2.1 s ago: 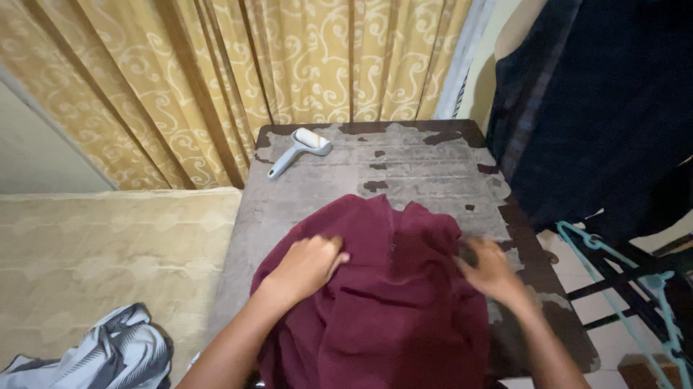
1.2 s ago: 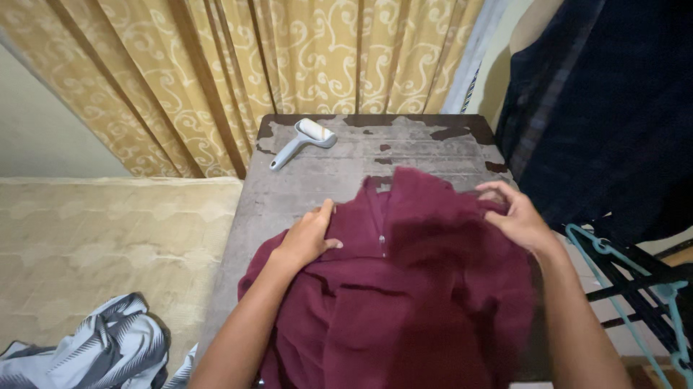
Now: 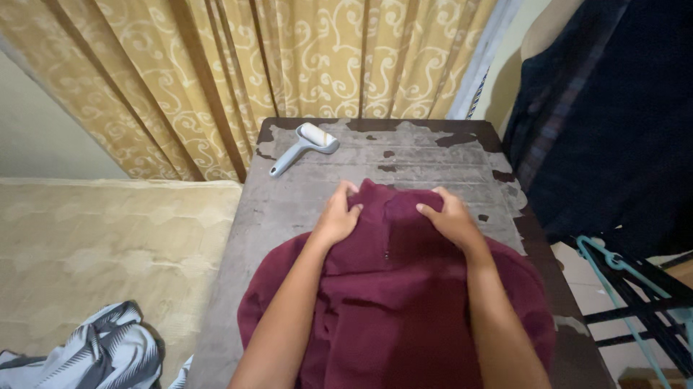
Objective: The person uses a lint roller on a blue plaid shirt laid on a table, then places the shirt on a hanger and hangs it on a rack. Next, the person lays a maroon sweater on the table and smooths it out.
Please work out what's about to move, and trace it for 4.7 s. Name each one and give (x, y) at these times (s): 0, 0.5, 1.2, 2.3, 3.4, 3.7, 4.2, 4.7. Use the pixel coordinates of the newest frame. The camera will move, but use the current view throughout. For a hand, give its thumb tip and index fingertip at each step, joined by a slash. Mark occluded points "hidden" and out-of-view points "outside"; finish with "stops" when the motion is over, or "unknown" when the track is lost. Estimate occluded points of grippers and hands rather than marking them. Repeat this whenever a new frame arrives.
maroon zip-neck sweater: (392, 311) (391, 307) (388, 300) (392, 300) stops
left hand: (359, 206)/(354, 192) (362, 201)/(357, 184) (355, 197)/(355, 186) (391, 264)/(382, 261) (396, 223)/(379, 212) (392, 225)/(382, 215) (391, 225)/(381, 215) (380, 218)/(380, 214)
right hand: (422, 210)/(431, 202) (445, 207)/(454, 182) (395, 227)/(396, 213) (394, 230)/(399, 223) (396, 203)/(396, 197) (397, 189)/(400, 185) (396, 185)/(400, 183) (394, 204)/(391, 196)

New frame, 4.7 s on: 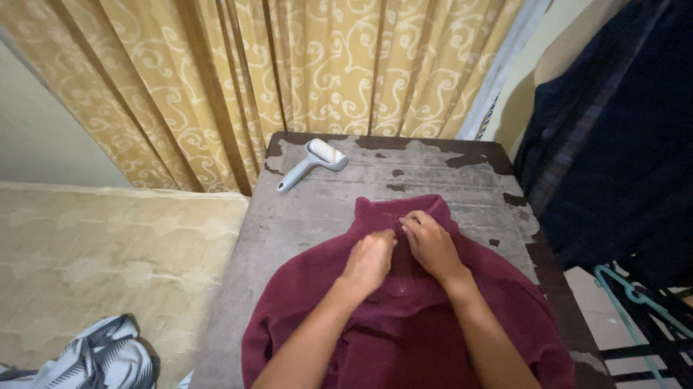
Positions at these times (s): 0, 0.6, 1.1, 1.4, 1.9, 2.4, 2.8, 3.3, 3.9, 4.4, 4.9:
left hand: (389, 242)/(389, 238) (339, 239)/(332, 246) (331, 260)/(337, 253) (318, 222)/(310, 220) (301, 239)/(311, 231) (292, 225)/(266, 199) (292, 273)/(267, 249) (293, 287)/(274, 253) (272, 361)/(281, 273) (238, 314)/(246, 255) (310, 233)/(307, 220)
right hand: (404, 228)/(401, 219) (406, 243)/(415, 211) (424, 220)/(434, 201) (399, 240)/(413, 207) (408, 236)/(421, 208) (409, 234)/(423, 207) (393, 236)/(394, 207) (307, 305)/(313, 258) (313, 295)/(311, 249) (307, 315)/(306, 256) (344, 223)/(336, 208)

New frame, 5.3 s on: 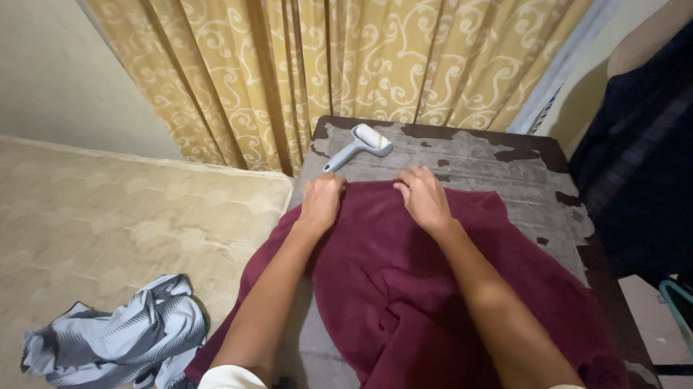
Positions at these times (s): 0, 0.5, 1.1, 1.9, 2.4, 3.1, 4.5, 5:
maroon zip-neck sweater: (435, 300) (429, 298) (425, 284) (435, 289) (430, 290) (429, 291) (435, 284) (438, 285)
left hand: (342, 188)/(342, 185) (381, 193)/(380, 184) (406, 183)/(401, 169) (463, 239)/(462, 208) (461, 237)/(457, 203) (454, 216)/(457, 193) (486, 200)/(482, 189) (529, 256)/(521, 223)
right hand: (396, 185)/(397, 178) (440, 201)/(443, 174) (451, 192)/(464, 180) (489, 209)/(501, 206) (511, 238)/(525, 234) (525, 233)/(539, 242) (562, 238)/(584, 238) (601, 263)/(623, 255)

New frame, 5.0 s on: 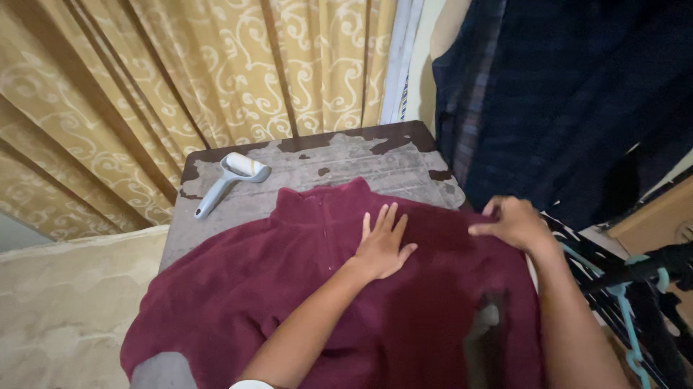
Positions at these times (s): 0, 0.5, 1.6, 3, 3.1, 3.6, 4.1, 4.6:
maroon zip-neck sweater: (346, 300) (339, 309) (342, 321) (328, 345) (329, 343) (315, 343) (305, 346) (319, 342)
left hand: (415, 245)/(403, 215) (376, 237)/(387, 218) (229, 255)/(234, 237) outside outside outside outside outside
right hand: (473, 231)/(489, 218) (406, 247)/(411, 219) (274, 369)/(249, 339) outside outside outside outside outside

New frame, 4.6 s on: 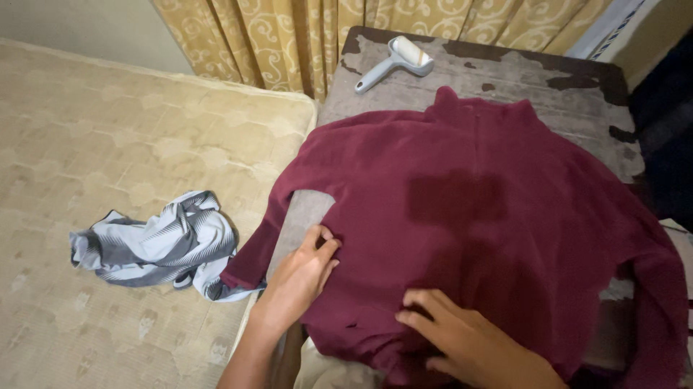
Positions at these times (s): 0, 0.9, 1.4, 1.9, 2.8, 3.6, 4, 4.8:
maroon zip-neck sweater: (466, 227) (468, 230) (466, 230) (469, 227) (468, 222) (466, 204) stops
left hand: (335, 260)/(337, 246) (398, 228)/(391, 187) (393, 200)/(389, 184) (394, 175)/(386, 143) (406, 117)/(404, 109) (411, 94)/(402, 86) (391, 103)/(389, 86) (380, 119)/(376, 97)
right hand: (429, 361)/(398, 320) (444, 249)/(464, 203) (462, 236)/(469, 214) (435, 243)/(451, 195) (454, 116)/(458, 100) (439, 98)/(458, 97) (442, 110)/(458, 94) (447, 107)/(469, 100)

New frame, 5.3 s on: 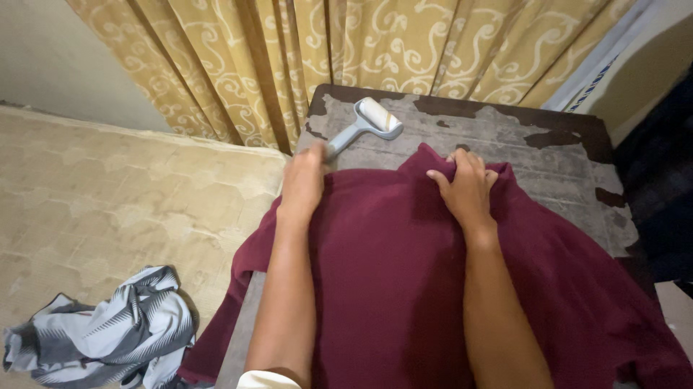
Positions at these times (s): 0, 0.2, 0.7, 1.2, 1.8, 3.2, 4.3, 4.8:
left hand: (326, 168)/(325, 152) (358, 175)/(351, 159) (381, 220)/(378, 182) (378, 183)/(373, 166) (387, 209)/(370, 168) (439, 225)/(435, 185) (511, 276)/(496, 210) (519, 290)/(518, 227)
right hand: (427, 174)/(448, 165) (420, 179)/(439, 161) (415, 192)/(438, 159) (450, 169)/(451, 147) (463, 154)/(468, 152) (491, 185)/(488, 174) (510, 185)/(533, 177) (547, 215)/(575, 189)

